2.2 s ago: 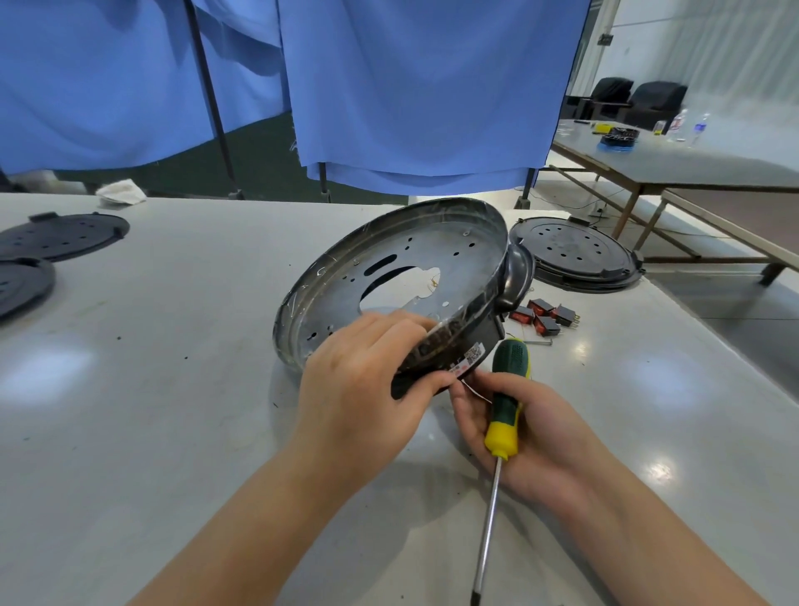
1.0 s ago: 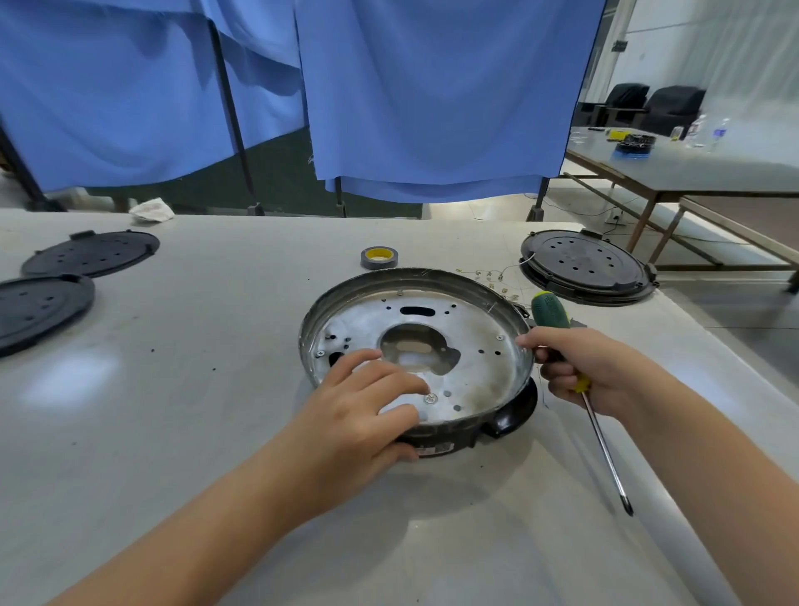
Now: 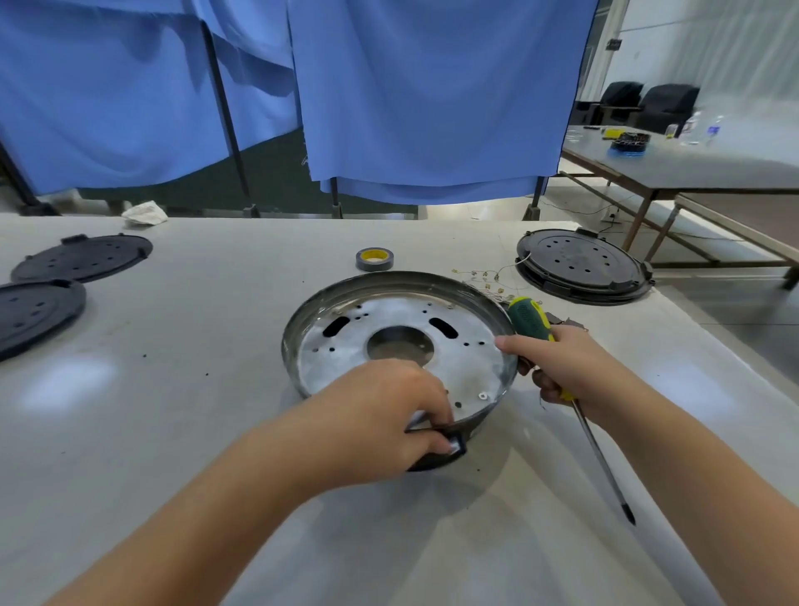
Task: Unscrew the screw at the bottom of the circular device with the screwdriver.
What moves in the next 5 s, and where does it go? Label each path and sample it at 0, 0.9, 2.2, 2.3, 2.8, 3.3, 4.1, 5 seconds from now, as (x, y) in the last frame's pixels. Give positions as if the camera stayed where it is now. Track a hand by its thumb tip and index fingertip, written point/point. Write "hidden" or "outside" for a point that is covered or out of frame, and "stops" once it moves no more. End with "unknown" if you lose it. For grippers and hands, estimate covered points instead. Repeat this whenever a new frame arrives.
green and yellow screwdriver: (562, 385) (549, 286) (473, 299) (475, 298) (465, 294) (464, 298) (475, 298) (478, 301)
long silver screw: (483, 396) (483, 396) (483, 396) (483, 396) (483, 396) (456, 418) stops
left hand: (457, 439)/(445, 440) (430, 390)/(467, 365) (427, 389)/(466, 368) (427, 388)/(467, 369) (470, 364)/(485, 347) (481, 368)/(470, 370) (488, 355)/(471, 345) (464, 359)/(485, 347)
right hand: (494, 341)/(514, 348) (589, 182)/(557, 229) (418, 249)/(446, 297) (419, 259)/(468, 287) (421, 287)/(393, 273) (447, 286)/(443, 226) (446, 267)/(443, 204) (461, 292)/(445, 213)

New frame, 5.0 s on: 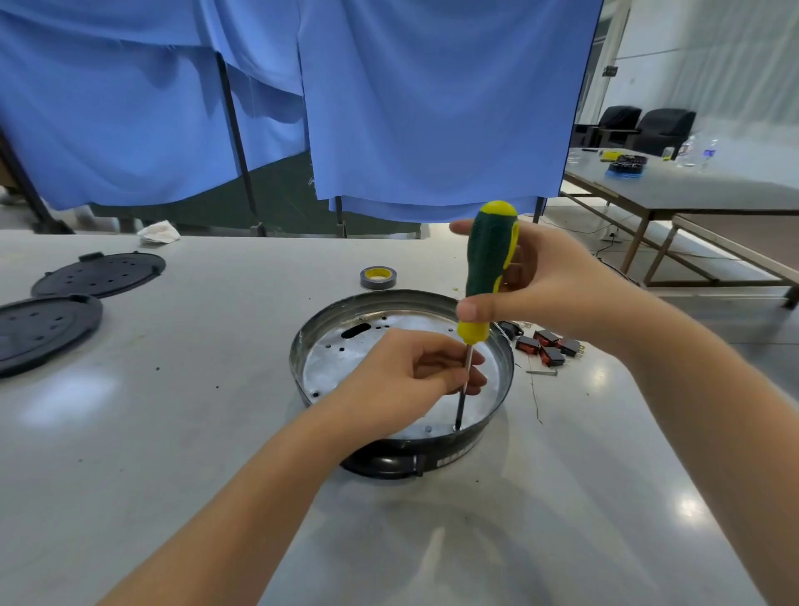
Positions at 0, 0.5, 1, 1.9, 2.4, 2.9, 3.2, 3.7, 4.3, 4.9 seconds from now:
green and yellow screwdriver: (476, 319) (479, 319) (486, 318) (462, 314) (479, 315) (468, 315) (471, 317) (458, 316) (381, 297) (383, 302)
left hand: (463, 373)/(483, 361) (485, 370)/(479, 358) (497, 381)/(479, 364) (480, 379)/(473, 374) (468, 380)/(476, 368) (473, 379)/(486, 361) (483, 388)/(462, 373) (459, 362)/(463, 355) (403, 335)/(400, 326) (403, 342)/(401, 332)
right hand: (460, 310)/(445, 238) (445, 319)/(445, 255) (446, 323)/(445, 254) (444, 321)/(426, 277) (452, 322)/(444, 250) (458, 320)/(444, 264) (438, 314)/(432, 285) (452, 320)/(439, 265) (440, 417)/(457, 412) (441, 422)/(455, 415)

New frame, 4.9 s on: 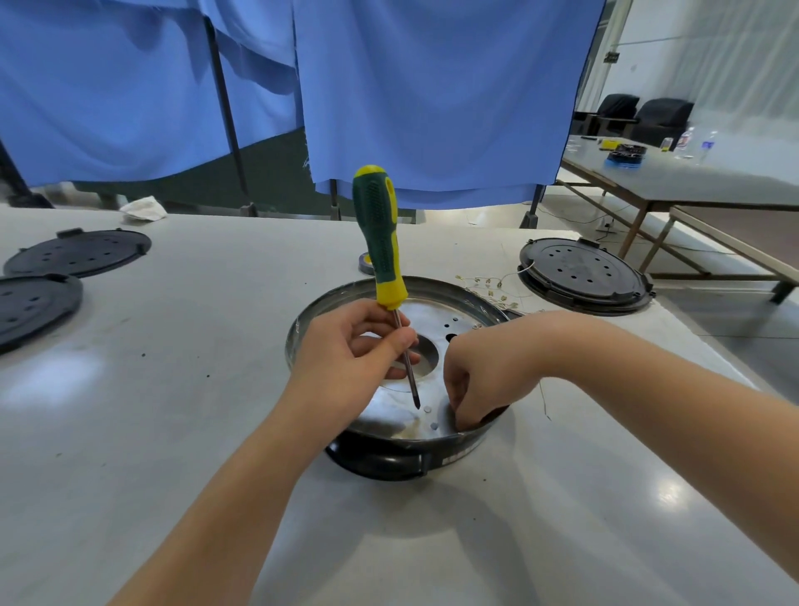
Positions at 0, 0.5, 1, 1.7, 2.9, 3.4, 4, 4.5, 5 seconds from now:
green and yellow screwdriver: (391, 290) (392, 290) (400, 287) (479, 297) (481, 306) stops
left hand: (411, 333)/(409, 323) (410, 334)/(409, 323) (423, 332)/(419, 321) (487, 347)/(482, 336) (482, 357)/(495, 341) (497, 378)/(479, 367) (507, 377)/(478, 363) (513, 377)/(484, 365) (507, 373)/(485, 351)
right hand: (450, 419)/(464, 412) (447, 421)/(454, 412) (432, 374)/(436, 364) (460, 254)/(457, 230) (441, 282)/(482, 240) (460, 301)/(455, 257) (457, 309)/(451, 263) (457, 315)/(449, 264) (451, 313)/(446, 259)

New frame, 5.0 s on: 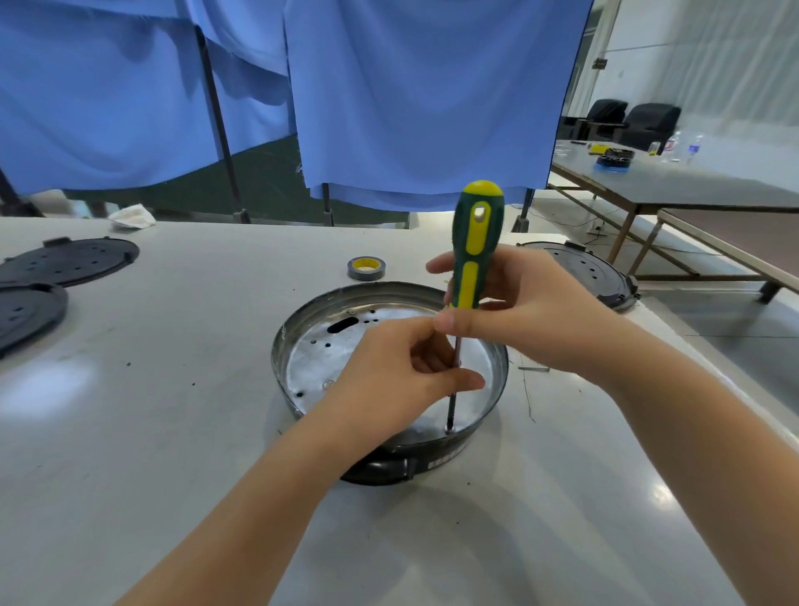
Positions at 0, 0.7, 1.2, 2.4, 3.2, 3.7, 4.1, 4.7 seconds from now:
green and yellow screwdriver: (463, 310) (454, 311) (463, 312) (374, 287) (374, 288) (376, 290) (376, 290) (412, 298)
long silver screw: (448, 431) (450, 431) (450, 431) hidden hidden (489, 327) (537, 370) (539, 381)
left hand: (486, 376)/(465, 355) (462, 370)/(476, 357) (465, 372)/(476, 364) (407, 336)/(402, 334) (408, 336)/(402, 333) (411, 339)/(407, 335) (409, 341)/(407, 335) (431, 354)/(434, 341)
right hand: (427, 318)/(422, 265) (453, 324)/(428, 269) (451, 312)/(434, 256) (430, 432)/(444, 421) (439, 420)/(441, 419) (507, 323)/(500, 316) (548, 358)/(546, 359) (466, 270)/(454, 248)

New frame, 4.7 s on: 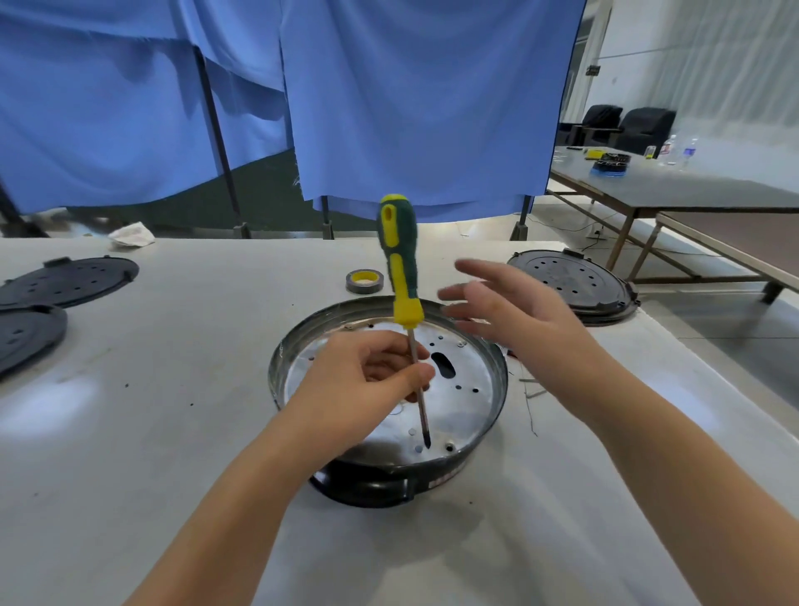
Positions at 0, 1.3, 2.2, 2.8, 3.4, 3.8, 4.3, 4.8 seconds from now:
round black device with perforated metal plate: (388, 392) (403, 390) (403, 390) (406, 394) (411, 391) (397, 391) stops
green and yellow screwdriver: (408, 315) (538, 338) (546, 348) (547, 359) (530, 315) (431, 323) (428, 335) (417, 336)
left hand: (429, 371)/(432, 358) (377, 469)/(377, 474) (436, 473)/(425, 472) (346, 469)/(345, 462) (394, 382)/(394, 387) (390, 391)/(411, 398) (391, 394)/(409, 400) (392, 395)/(407, 408)
right hand: (462, 286)/(449, 263) (497, 349)/(509, 350) (514, 363)/(532, 367) (513, 374)/(527, 376) (477, 229)/(481, 285) (399, 249)/(429, 287) (402, 259)/(429, 295) (384, 262)/(414, 300)

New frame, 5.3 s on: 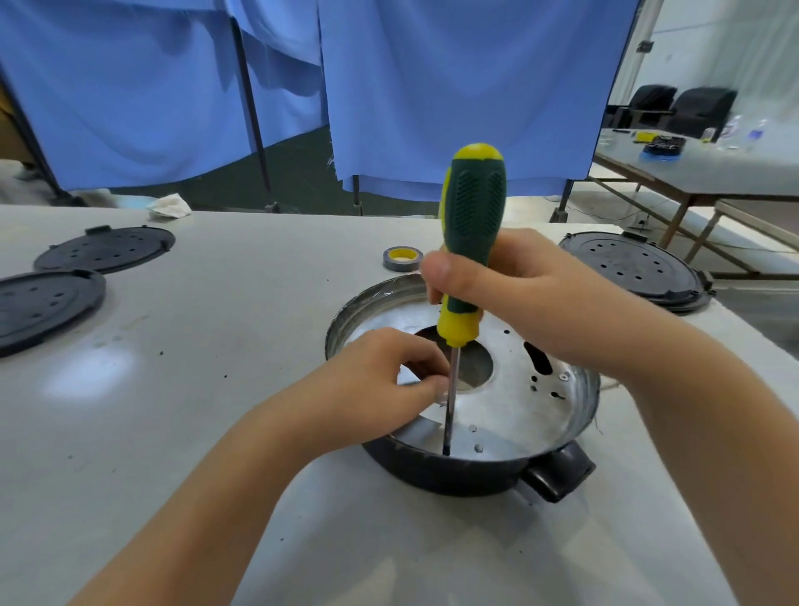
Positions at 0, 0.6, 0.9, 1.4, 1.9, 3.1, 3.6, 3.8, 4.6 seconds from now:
left hand: (450, 375)/(462, 384) (440, 376)/(465, 379) (468, 400)/(490, 385) (466, 394)/(483, 394) (470, 404)/(462, 396) (456, 373)/(475, 371) (477, 400)/(471, 386) (473, 389)/(495, 367) (474, 394)/(491, 373)
right hand: (417, 254)/(428, 298) (400, 299)/(456, 311) (417, 288)/(450, 305) (431, 246)/(466, 210) (467, 245)/(421, 220) (420, 305)/(434, 272) (453, 305)/(429, 256) (462, 294)/(422, 224) (468, 303)/(432, 211)

